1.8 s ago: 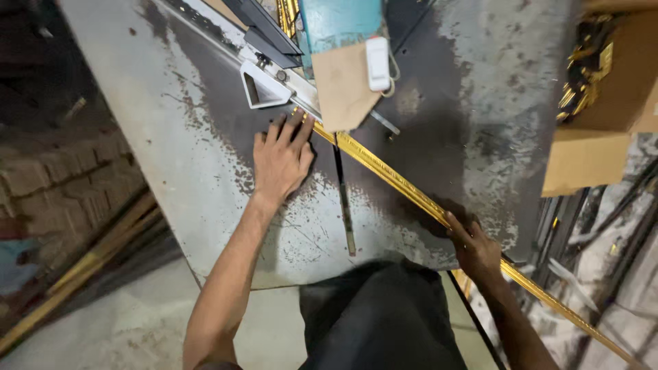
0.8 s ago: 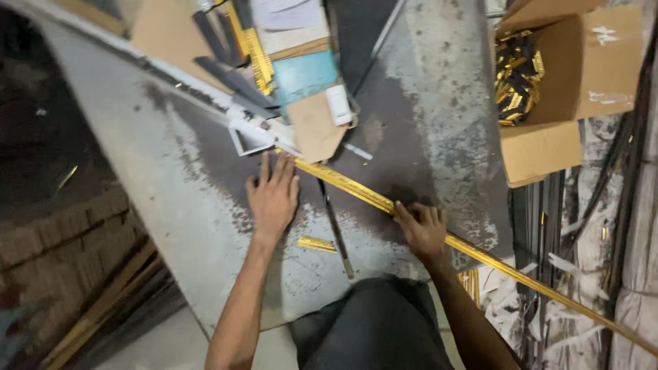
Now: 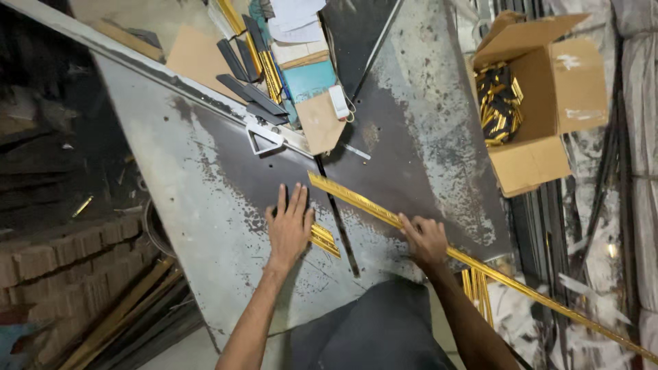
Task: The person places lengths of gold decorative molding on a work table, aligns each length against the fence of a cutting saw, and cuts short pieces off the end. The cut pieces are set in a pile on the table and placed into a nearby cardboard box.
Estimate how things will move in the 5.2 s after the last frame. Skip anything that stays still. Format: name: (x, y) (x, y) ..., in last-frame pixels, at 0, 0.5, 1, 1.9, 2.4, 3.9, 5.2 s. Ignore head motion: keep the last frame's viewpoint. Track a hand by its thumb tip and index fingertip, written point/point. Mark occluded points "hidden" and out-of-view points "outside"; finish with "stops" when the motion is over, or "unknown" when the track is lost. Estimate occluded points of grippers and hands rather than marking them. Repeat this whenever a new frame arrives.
long gold molding strip: (481, 267) (470, 244) (481, 261) (486, 254) (465, 244) (519, 236) (463, 236)
short gold molding piece: hidden (301, 151) (320, 226) (317, 212) stops
left hand: (311, 210)/(303, 187) (295, 167)/(293, 147) (309, 213)/(301, 190) (313, 216)/(306, 195) (306, 184)/(301, 163) (301, 179)/(296, 160) (266, 193)/(260, 180)
right hand: (402, 231)/(400, 215) (409, 218)/(414, 203) (394, 222)/(393, 206) (414, 224)/(414, 210) (387, 214)/(390, 199) (412, 200)/(419, 181) (386, 205)/(385, 187)

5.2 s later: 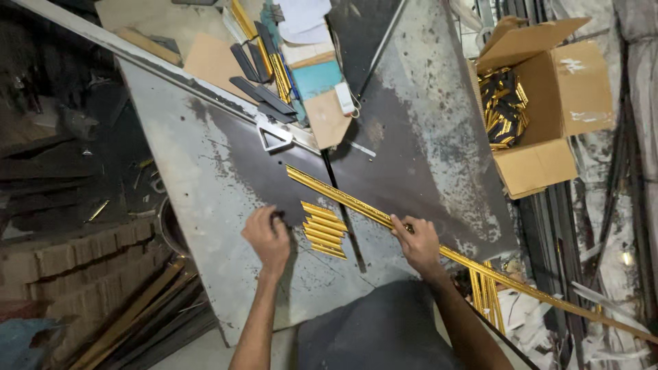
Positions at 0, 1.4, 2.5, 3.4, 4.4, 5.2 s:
long gold molding strip: (471, 264) (496, 249) (507, 242) (501, 239) (492, 229) (480, 232)
short gold molding piece: hidden hidden (316, 173) (323, 197) (323, 197) hidden
short gold molding piece: hidden hidden hidden (311, 145) (322, 193) hidden
left hand: (277, 221)/(272, 209) (317, 204)/(313, 183) (314, 183)/(313, 162) (306, 162)/(304, 139) (307, 161)/(304, 138) (315, 174)/(312, 155)
right hand: (394, 232)/(393, 215) (408, 210)/(410, 196) (425, 208)/(427, 191) (421, 207)/(422, 190) (419, 204)/(421, 187) (398, 204)/(398, 187)

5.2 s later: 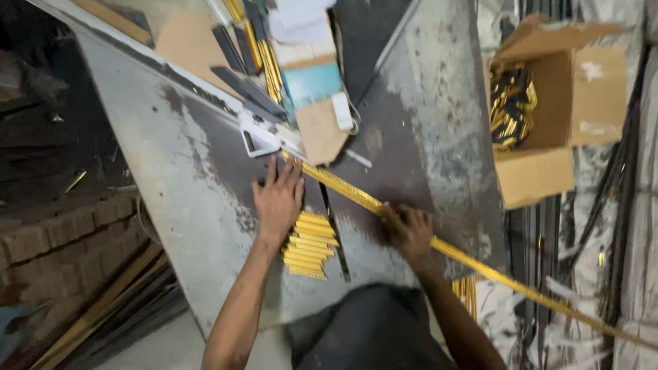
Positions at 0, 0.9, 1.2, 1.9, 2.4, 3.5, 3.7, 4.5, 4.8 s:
long gold molding strip: (468, 261) (476, 270) (482, 256) (464, 262) (474, 254) (457, 248) (477, 280) (470, 258) (472, 278)
left hand: (301, 182)/(298, 160) (303, 188)/(300, 165) (296, 169)/(294, 148) (306, 188)/(305, 165) (301, 207)/(301, 186) (307, 213)/(304, 191) (306, 212)/(302, 190) (302, 204)/(299, 183) (309, 204)/(303, 181)
right hand: (386, 218)/(388, 202) (377, 216)/(376, 202) (407, 215)/(409, 199) (374, 217)/(373, 199) (411, 218)/(416, 203) (408, 224)/(411, 207) (392, 229)/(393, 212) (410, 224)/(415, 208) (384, 223)/(384, 207)

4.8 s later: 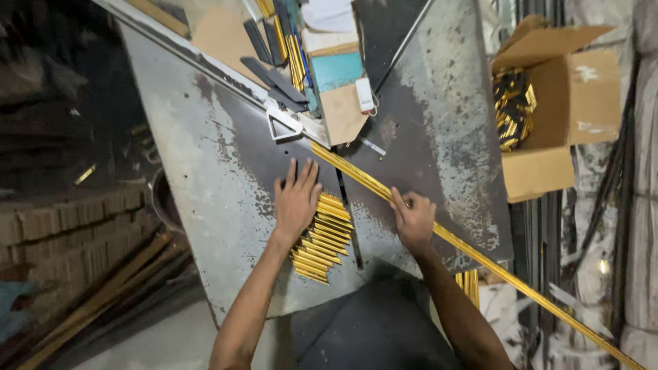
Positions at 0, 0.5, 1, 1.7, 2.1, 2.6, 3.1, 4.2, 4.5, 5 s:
long gold molding strip: (475, 256) (476, 232) (454, 242) (481, 245) (453, 238) (489, 243) (451, 240) (468, 242) (476, 235) (488, 252)
left hand: (319, 185)/(314, 163) (306, 149)/(304, 128) (320, 182)/(315, 160) (311, 182)/(310, 164) (318, 175)/(315, 152) (314, 179)/(309, 154) (320, 180)/(315, 156) (320, 176)/(314, 156) (310, 156)/(308, 134) (317, 181)/(311, 161)
right hand: (390, 206)/(391, 190) (410, 198)/(413, 182) (389, 204)/(388, 186) (403, 206)/(408, 189) (375, 196)/(375, 179) (409, 204)/(411, 187) (379, 200)/(374, 183) (380, 200)/(382, 185) (376, 190)/(381, 172) (395, 207)/(397, 191)

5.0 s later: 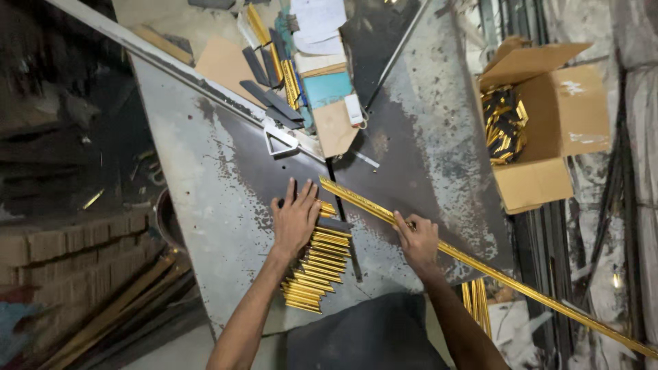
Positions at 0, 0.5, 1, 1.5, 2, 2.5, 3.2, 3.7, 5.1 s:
long gold molding strip: (485, 269) (465, 234) (487, 263) (459, 235) (472, 254) (444, 227) (445, 233) (465, 223) (436, 248)
left hand: (318, 204)/(313, 185) (308, 163)/(306, 149) (321, 202)/(318, 184) (309, 174)/(307, 151) (320, 194)/(315, 177) (311, 164)/(307, 148) (320, 184)/(315, 163) (314, 182)/(311, 167) (320, 207)/(315, 187)
right hand: (394, 227)/(395, 211) (405, 214)/(408, 197) (399, 222)/(399, 207) (409, 219)/(412, 203) (404, 224)/(406, 208) (417, 222)/(420, 207) (390, 214)/(389, 197) (421, 206)/(425, 191) (424, 249)/(423, 231)

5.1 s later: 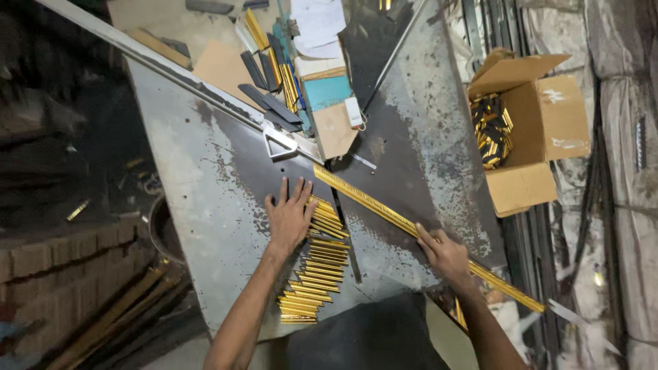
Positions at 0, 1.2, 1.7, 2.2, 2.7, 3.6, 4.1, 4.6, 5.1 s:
long gold molding strip: (429, 238) (394, 213) (408, 214) (377, 205) (385, 201) (374, 192) (344, 182) (360, 185) (330, 171)
left hand: (315, 200)/(310, 180) (315, 183)/(311, 163) (310, 190)/(306, 175) (314, 181)/(310, 163) (312, 192)/(308, 176) (309, 188)/(307, 170) (313, 180)/(309, 163) (314, 188)/(309, 173) (311, 173)/(308, 156)
right hand: (417, 240)/(415, 222) (405, 232)/(403, 211) (430, 235)/(433, 219) (403, 232)/(402, 211) (417, 229)/(420, 212) (399, 216)/(404, 200) (372, 209)/(374, 196) (383, 206)/(386, 190) (354, 191)/(358, 178)

